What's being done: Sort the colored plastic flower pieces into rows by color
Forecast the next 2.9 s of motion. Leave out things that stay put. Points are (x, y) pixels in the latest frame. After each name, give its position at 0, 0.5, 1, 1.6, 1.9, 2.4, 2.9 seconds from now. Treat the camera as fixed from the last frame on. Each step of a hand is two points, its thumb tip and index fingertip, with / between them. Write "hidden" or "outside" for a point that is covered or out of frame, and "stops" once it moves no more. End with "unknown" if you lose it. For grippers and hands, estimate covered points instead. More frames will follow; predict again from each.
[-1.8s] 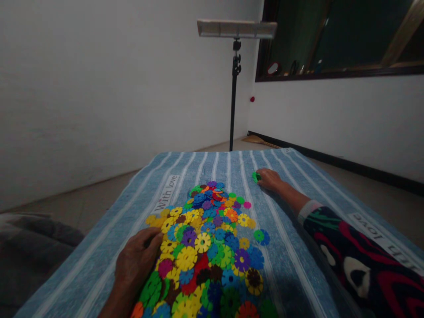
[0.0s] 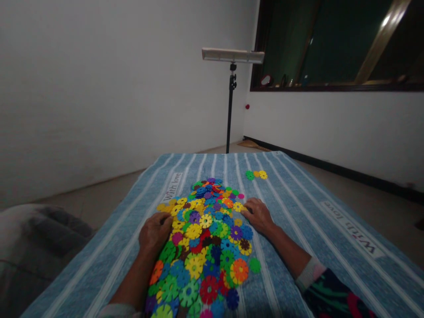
right hand: (241, 211)/(243, 213) (246, 211)/(246, 213) (238, 223)/(238, 224) (237, 226)/(236, 223) (240, 220)/(241, 221) (242, 228)/(243, 224) (241, 227)/(241, 224)

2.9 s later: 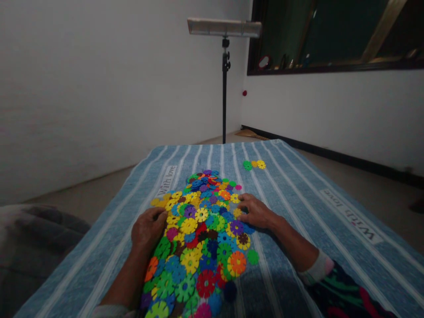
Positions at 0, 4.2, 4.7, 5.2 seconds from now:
small yellow plastic flower piece: (237, 213) hidden (255, 164) (253, 163)

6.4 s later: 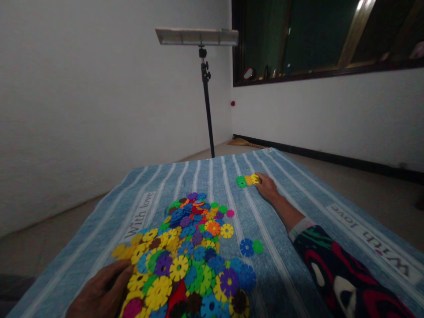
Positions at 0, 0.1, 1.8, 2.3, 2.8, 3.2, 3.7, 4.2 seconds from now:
right hand: (256, 183)/(253, 174) (255, 184)/(251, 177) (256, 183)/(253, 183) (251, 185)/(251, 185) (253, 186)/(252, 185) (256, 208)/(254, 210) (261, 234)/(257, 238) (256, 243)/(255, 242)

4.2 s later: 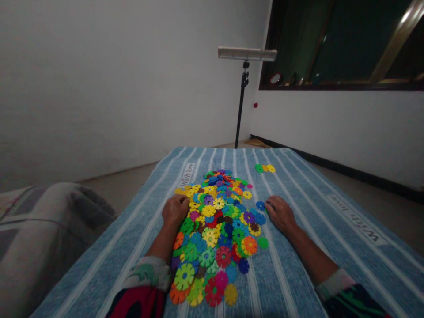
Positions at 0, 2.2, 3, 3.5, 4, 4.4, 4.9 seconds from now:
large yellow plastic flower piece: (247, 194) (270, 168) stops
right hand: (264, 203)/(263, 204) (274, 170)/(274, 169) (272, 173)/(273, 172) (264, 187)/(263, 187) (250, 203)/(248, 206) (247, 197)/(244, 198) (233, 186)/(236, 185)

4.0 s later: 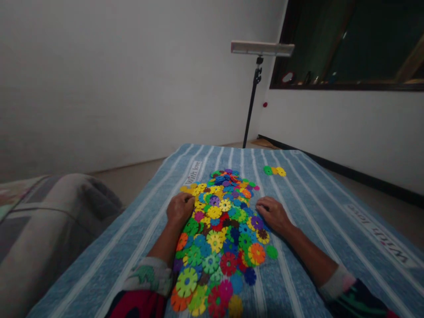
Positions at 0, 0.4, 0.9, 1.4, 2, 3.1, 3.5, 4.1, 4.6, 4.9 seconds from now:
right hand: (257, 206)/(255, 210) (255, 199)/(252, 200) (240, 186)/(243, 186) (245, 185)/(246, 188) (246, 185)/(246, 185) (248, 186)/(251, 187) stops

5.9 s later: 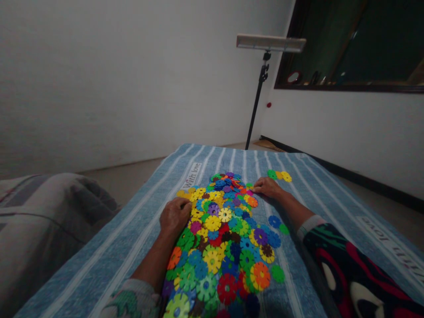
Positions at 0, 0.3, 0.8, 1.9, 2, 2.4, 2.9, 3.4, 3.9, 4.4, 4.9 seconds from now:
small yellow plastic flower piece: (252, 188) (250, 187) (250, 185) (261, 175) (271, 174) (279, 173) stops
right hand: (253, 190)/(253, 192) (253, 189)/(254, 192) (255, 183)/(256, 190) (263, 176)/(263, 181) (273, 175)/(272, 179) (281, 177)/(280, 179) (280, 178)/(279, 178) (281, 179)/(279, 174) (284, 177)/(279, 175) (282, 184)/(281, 184) (279, 201)/(277, 203)

